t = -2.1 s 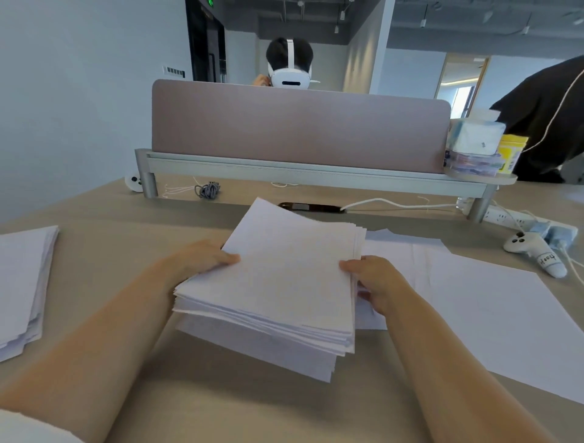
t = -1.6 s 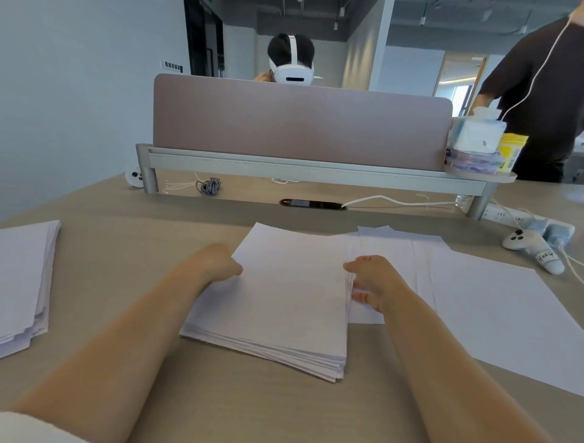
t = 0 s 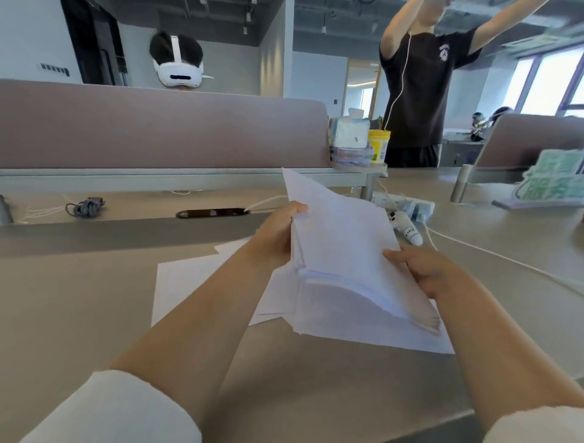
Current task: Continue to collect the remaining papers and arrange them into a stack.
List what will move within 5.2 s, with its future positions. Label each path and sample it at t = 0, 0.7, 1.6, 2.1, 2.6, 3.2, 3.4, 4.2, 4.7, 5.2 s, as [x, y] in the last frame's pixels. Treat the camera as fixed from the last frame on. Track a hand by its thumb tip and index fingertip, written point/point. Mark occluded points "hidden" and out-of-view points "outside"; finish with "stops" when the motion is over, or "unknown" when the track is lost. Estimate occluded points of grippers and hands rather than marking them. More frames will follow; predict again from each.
thick stack of white paper: [351, 251] [375, 288] [363, 289] [344, 267] [316, 268] [314, 270] [317, 268] [314, 268] [278, 258] [265, 255]
left hand: [307, 210]/[323, 213] [305, 268]/[303, 276] [318, 264]/[308, 275] [309, 254]/[299, 235] [280, 257]/[275, 257] [277, 252]/[267, 259] [280, 251]/[269, 258] [280, 268]/[266, 259] [230, 260]/[239, 241] [140, 244]/[145, 265]
right hand: [382, 253]/[375, 254] [420, 275]/[422, 272] [403, 273]/[405, 274] [380, 254]/[399, 260] [362, 268]/[354, 267] [363, 272]/[356, 269] [369, 271]/[358, 264] [365, 275]/[359, 278] [324, 241]/[312, 244] [288, 266]/[285, 264]

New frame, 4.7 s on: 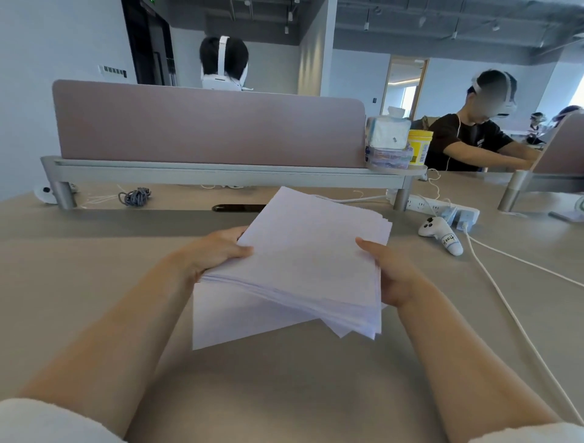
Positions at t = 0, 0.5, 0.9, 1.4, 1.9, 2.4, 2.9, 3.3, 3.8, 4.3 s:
thick stack of white paper: [306, 256] [293, 252] [278, 271] [274, 275] [275, 279] [280, 273] [265, 247] [256, 223] [286, 198] [256, 269]
loose white paper sheet: [246, 315] [246, 315] [246, 315] [246, 315] [242, 325] [260, 308] hidden hidden hidden hidden
loose white paper sheet: [339, 327] [339, 327] [339, 327] [339, 327] [339, 327] [339, 327] [339, 327] [316, 280] [255, 301] [249, 316]
left hand: [259, 255]/[269, 237] [178, 234]/[181, 253] [188, 245]/[189, 266] [189, 253]/[189, 265] [195, 252]/[188, 266] [211, 264]/[216, 267] [218, 255]/[227, 251] [219, 239]/[221, 238] [221, 224]/[224, 218] [198, 287]/[204, 282]
right hand: [353, 242]/[341, 244] [315, 265]/[312, 263] [289, 287]/[293, 276] [284, 295]/[286, 282] [287, 297]/[287, 283] [284, 295]/[285, 282] [288, 259]/[278, 300] [273, 308]/[291, 281] [276, 306]/[286, 275] [278, 308]/[307, 282]

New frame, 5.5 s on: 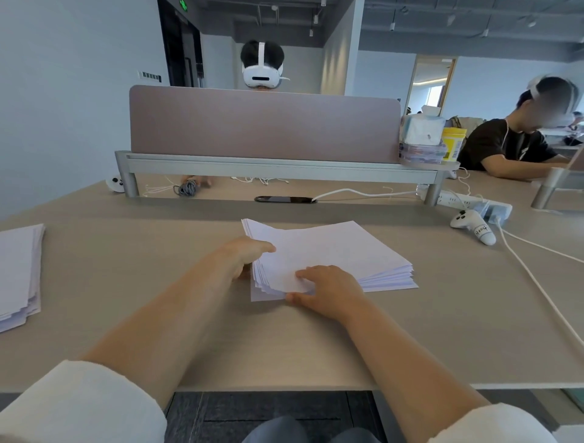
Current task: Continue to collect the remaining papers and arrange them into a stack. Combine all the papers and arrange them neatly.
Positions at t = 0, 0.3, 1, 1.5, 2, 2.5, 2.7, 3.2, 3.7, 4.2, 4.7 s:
thick stack of white paper: [327, 257] [326, 256] [320, 251] [261, 265] [75, 286] outside outside outside outside outside outside
second stack of white paper: [18, 274] [18, 274] [18, 274] [18, 274] [18, 274] [18, 274] [18, 274] [18, 274] [18, 274] outside outside
left hand: [275, 248]/[263, 249] [273, 242]/[265, 245] [259, 260]/[260, 250] [226, 287]/[219, 261] outside/[1, 264] outside outside outside outside outside outside
right hand: [286, 292]/[295, 271] [287, 291]/[296, 269] [288, 274]/[303, 274] [290, 269]/[287, 259] [140, 259]/[136, 261] outside outside/[4, 264] outside/[11, 263] outside/[22, 262] outside outside

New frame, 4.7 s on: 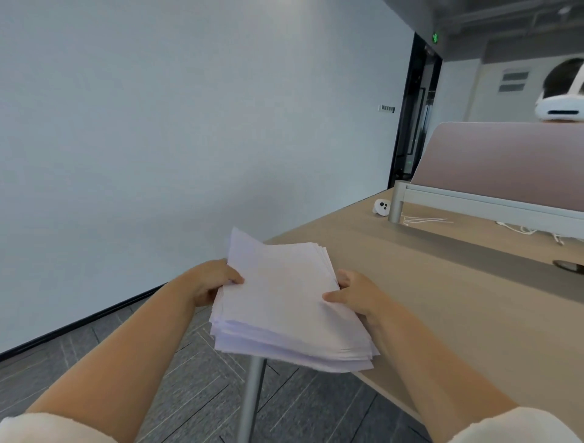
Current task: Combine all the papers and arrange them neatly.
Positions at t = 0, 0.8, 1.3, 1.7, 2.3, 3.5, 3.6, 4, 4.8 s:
thick stack of white paper: [287, 300] [575, 221] outside outside outside [542, 241] [538, 238] [545, 244] [553, 241]
left hand: [242, 284]/[250, 275] [500, 234]/[493, 195] [548, 149]/[545, 153] [499, 143]/[546, 168] [490, 207]/[507, 215] [443, 249]/[451, 267] [436, 237]/[449, 257] [439, 235]/[474, 258] [507, 94]/[483, 129]
right hand: [323, 297]/[325, 278] outside outside outside outside outside outside outside outside

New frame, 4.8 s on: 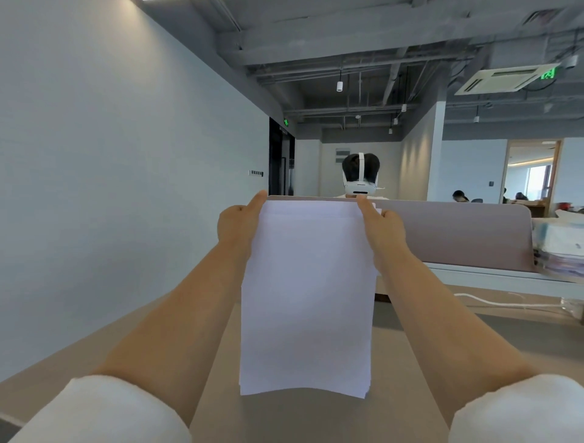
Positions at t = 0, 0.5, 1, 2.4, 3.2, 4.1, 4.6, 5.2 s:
thick stack of white paper: [308, 294] [309, 297] [310, 302] [313, 296] [313, 284] [314, 291] [314, 298] [309, 306]
left hand: [263, 192]/[251, 216] [265, 189]/[262, 212] [258, 211]/[257, 214] [287, 284]/[281, 271] [281, 267]/[281, 272] [242, 258]/[265, 275] [242, 284]/[275, 291] [238, 275]/[275, 294]
right hand: [362, 195]/[363, 214] [363, 206]/[373, 222] [364, 212]/[377, 223] [338, 290]/[343, 275] [335, 284]/[339, 280] [337, 284]/[341, 290] [339, 309]/[337, 307] [344, 294]/[340, 289]

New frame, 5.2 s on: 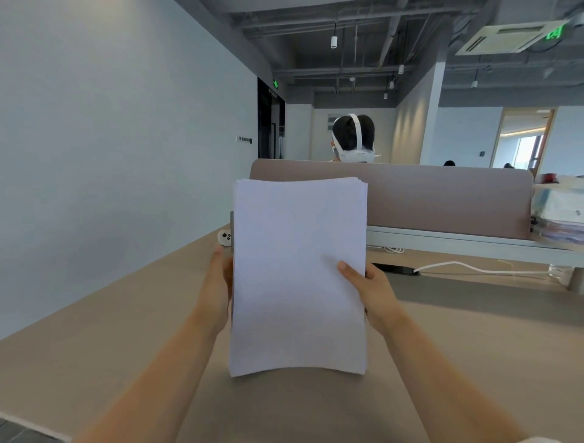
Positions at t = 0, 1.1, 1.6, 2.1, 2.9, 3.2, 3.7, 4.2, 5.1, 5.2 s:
thick stack of white paper: [299, 276] [304, 283] [304, 283] [303, 281] [304, 281] [304, 282] [301, 283] [298, 247] [302, 292] [304, 284]
left hand: [220, 243]/[262, 263] [239, 170]/[242, 171] [240, 151]/[244, 167] [270, 285]/[269, 268] [273, 296]/[272, 273] [278, 298]/[274, 281] [273, 314]/[273, 290] [212, 284]/[204, 257] [252, 289]/[244, 267] [250, 278]/[243, 259]
right hand: [337, 263]/[332, 258] [378, 170]/[362, 183] [361, 158]/[348, 187] [339, 262]/[338, 253] [344, 222]/[400, 197] [251, 218]/[269, 151] [284, 230]/[288, 186] [320, 195]/[340, 193] [357, 277]/[358, 271] [361, 271]/[363, 262]

